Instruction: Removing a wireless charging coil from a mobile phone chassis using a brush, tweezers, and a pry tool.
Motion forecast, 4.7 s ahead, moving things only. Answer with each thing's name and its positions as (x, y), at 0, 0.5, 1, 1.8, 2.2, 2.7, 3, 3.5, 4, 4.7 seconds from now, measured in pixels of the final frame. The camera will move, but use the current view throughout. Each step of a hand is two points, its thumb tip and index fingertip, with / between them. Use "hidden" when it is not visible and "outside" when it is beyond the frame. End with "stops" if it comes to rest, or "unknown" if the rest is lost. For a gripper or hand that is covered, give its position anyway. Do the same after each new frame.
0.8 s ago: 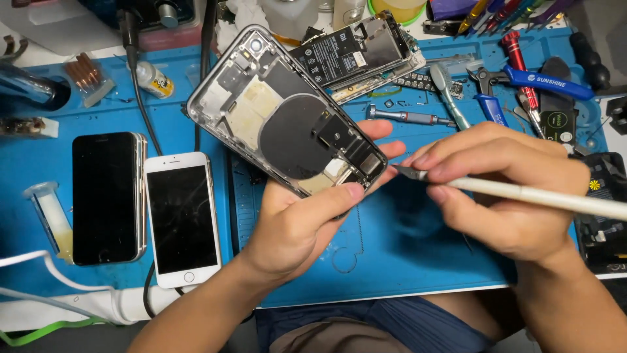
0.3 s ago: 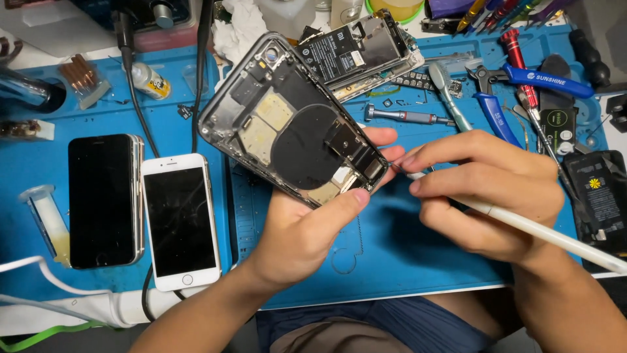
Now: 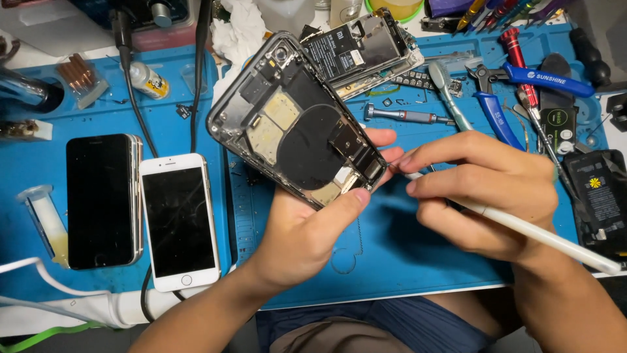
open phone chassis with charging coil: (296, 124) (303, 121) (309, 121) (315, 128) (306, 125) (310, 134) (306, 136) (302, 126) (319, 146) (299, 129)
white-handled craft knife: (506, 220) (502, 221) (498, 217) (494, 219) (497, 219) (506, 211) (502, 210) (506, 215) outside (546, 286)
teal and white toothbrush: (464, 126) (464, 126) (464, 126) (464, 126) (464, 126) (464, 126) (464, 126) (464, 126) (464, 126) (462, 212)
left hand: (368, 189)/(378, 140) (369, 186)/(381, 142) (366, 188)/(375, 146) (364, 194)/(366, 151) (361, 187)/(372, 154) (363, 195)/(379, 157) (363, 194)/(377, 155) (365, 188)/(371, 151) (359, 188)/(360, 152) (363, 181)/(366, 144)
right hand: (414, 183)/(410, 193) (408, 185)/(409, 194) (410, 185)/(403, 195) (405, 191)/(397, 199) (405, 190)/(397, 201) (414, 190)/(409, 201) (415, 187)/(411, 197) (409, 190)/(405, 197) outside (490, 261)/(508, 271)

